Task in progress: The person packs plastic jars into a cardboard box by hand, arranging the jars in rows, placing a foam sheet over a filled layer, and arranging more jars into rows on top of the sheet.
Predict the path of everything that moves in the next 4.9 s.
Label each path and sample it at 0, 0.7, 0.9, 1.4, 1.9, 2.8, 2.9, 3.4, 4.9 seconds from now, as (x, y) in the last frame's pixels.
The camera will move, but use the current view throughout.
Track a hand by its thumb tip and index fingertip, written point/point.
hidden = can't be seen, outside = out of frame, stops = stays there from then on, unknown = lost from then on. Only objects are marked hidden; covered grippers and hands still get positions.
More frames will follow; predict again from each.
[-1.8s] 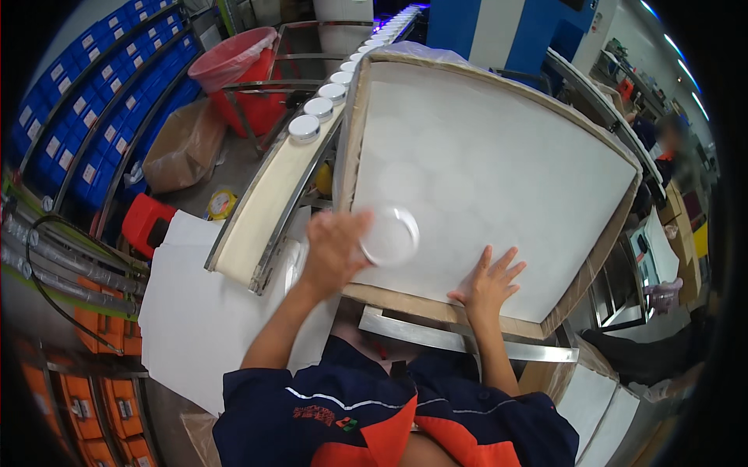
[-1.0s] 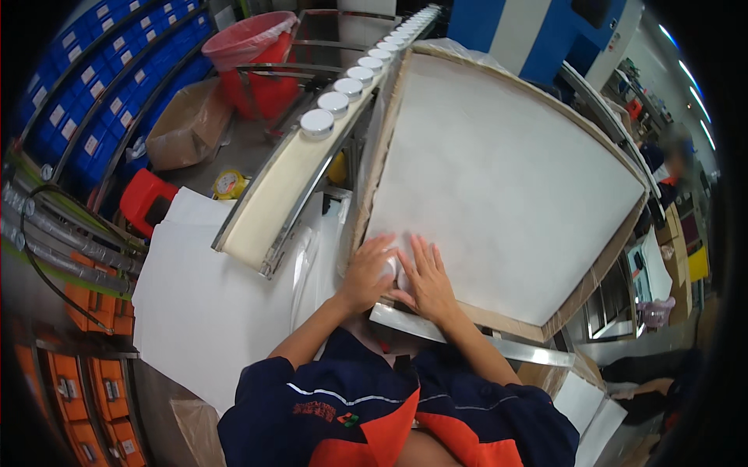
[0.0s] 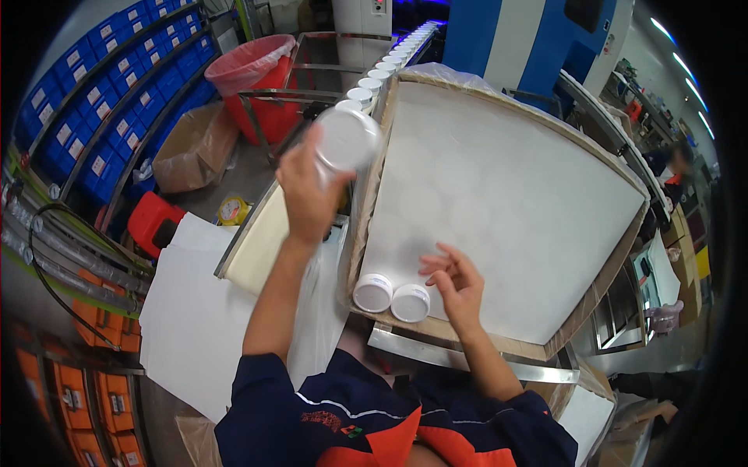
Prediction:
white plastic jar: hidden (399, 283) (418, 286) (427, 293) (416, 295) (426, 295) (430, 290) (498, 289) (478, 319)
white plastic jar: (347, 140) (487, 297) (504, 299) (444, 316) stops
white plastic jar: (348, 107) (348, 107) (348, 107) (348, 107) (348, 107) (348, 107) (348, 107) hidden (509, 329)
white plastic jar: (360, 96) (360, 96) (360, 96) (360, 96) (360, 96) (360, 96) (360, 96) (323, 144) (537, 330)
left hand: (352, 177)/(317, 135) (364, 266)/(395, 264) (375, 271)/(411, 271) (390, 292)/(413, 269) (444, 328)/(390, 268) (324, 154)/(258, 130) (315, 136)/(268, 116) (315, 152)/(291, 138) (395, 196)/(369, 160)
right hand: (420, 285)/(429, 247) (485, 313)/(502, 288) (498, 320)/(518, 282) (447, 322)/(461, 294) (435, 328)/(455, 288) (444, 316)/(450, 285) (447, 310)/(454, 278) (502, 307)/(517, 285) (518, 326)/(553, 313)

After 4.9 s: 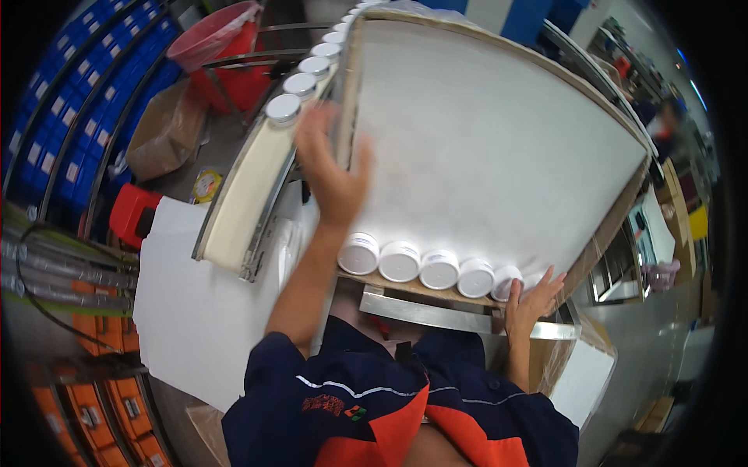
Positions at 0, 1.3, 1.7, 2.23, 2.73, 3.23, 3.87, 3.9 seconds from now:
white plastic jar: (535, 284) (521, 292) stops
white plastic jar: (283, 109) (527, 243) (529, 250) (532, 260) (535, 257) (536, 267) stops
white plastic jar: (300, 85) (556, 257) (558, 271) (560, 272) (561, 272) (563, 272) (549, 270) (549, 270)
white plastic jar: (314, 67) (314, 67) (314, 67) (395, 147) (436, 196) (458, 227) (471, 244) (467, 243)
white plastic jar: (326, 51) (326, 51) (326, 51) (326, 51) (280, 45) (504, 246) (511, 260) (509, 258)
left hand: (370, 148)/(336, 112) (547, 279)/(570, 252) (546, 276)/(566, 252) (307, 81)/(267, 67) (281, 62)/(246, 56) (487, 267)/(512, 228) (311, 103)/(283, 89) (282, 94)/(251, 87)
right hand: (515, 280)/(551, 266) (575, 301)/(589, 296) (549, 276)/(577, 266) (531, 258)/(569, 245) (535, 251)/(570, 238) (540, 270)/(569, 255) (453, 263)/(467, 233) (450, 261)/(462, 232)

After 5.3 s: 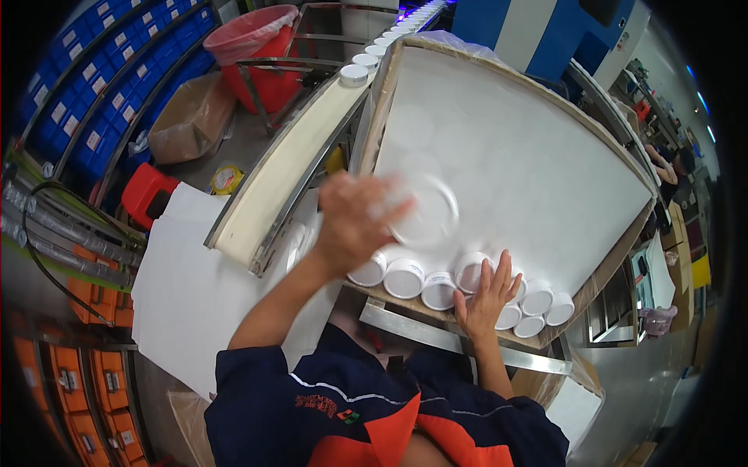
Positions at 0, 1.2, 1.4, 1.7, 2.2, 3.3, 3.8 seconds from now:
white plastic jar: (422, 211) (428, 259) (426, 258) (422, 257) (432, 262) hidden hidden
white plastic jar: (354, 75) (338, 85) (337, 86) (346, 102) (388, 185) (377, 166) (374, 178)
white plastic jar: (366, 62) (366, 62) (354, 46) (318, 6) (443, 220) (436, 240) (432, 221)
white plastic jar: (376, 51) (376, 51) (376, 51) (376, 51) (376, 51) hidden (338, 69)
white plastic jar: (385, 43) (385, 43) (385, 43) (385, 43) (385, 43) (362, 65) (339, 33)
left hand: (398, 230)/(404, 196) (371, 80)/(342, 59) (367, 83)/(346, 69) (342, 51)/(317, 40) (427, 238)/(459, 197) (379, 71)/(353, 54) (342, 37)/(319, 35)
right hand: (454, 289)/(484, 258) (391, 278)/(391, 248) (390, 280)/(391, 250) (389, 278)/(389, 245) (457, 257)/(497, 223) (394, 255)/(391, 222) (393, 256)/(393, 219)

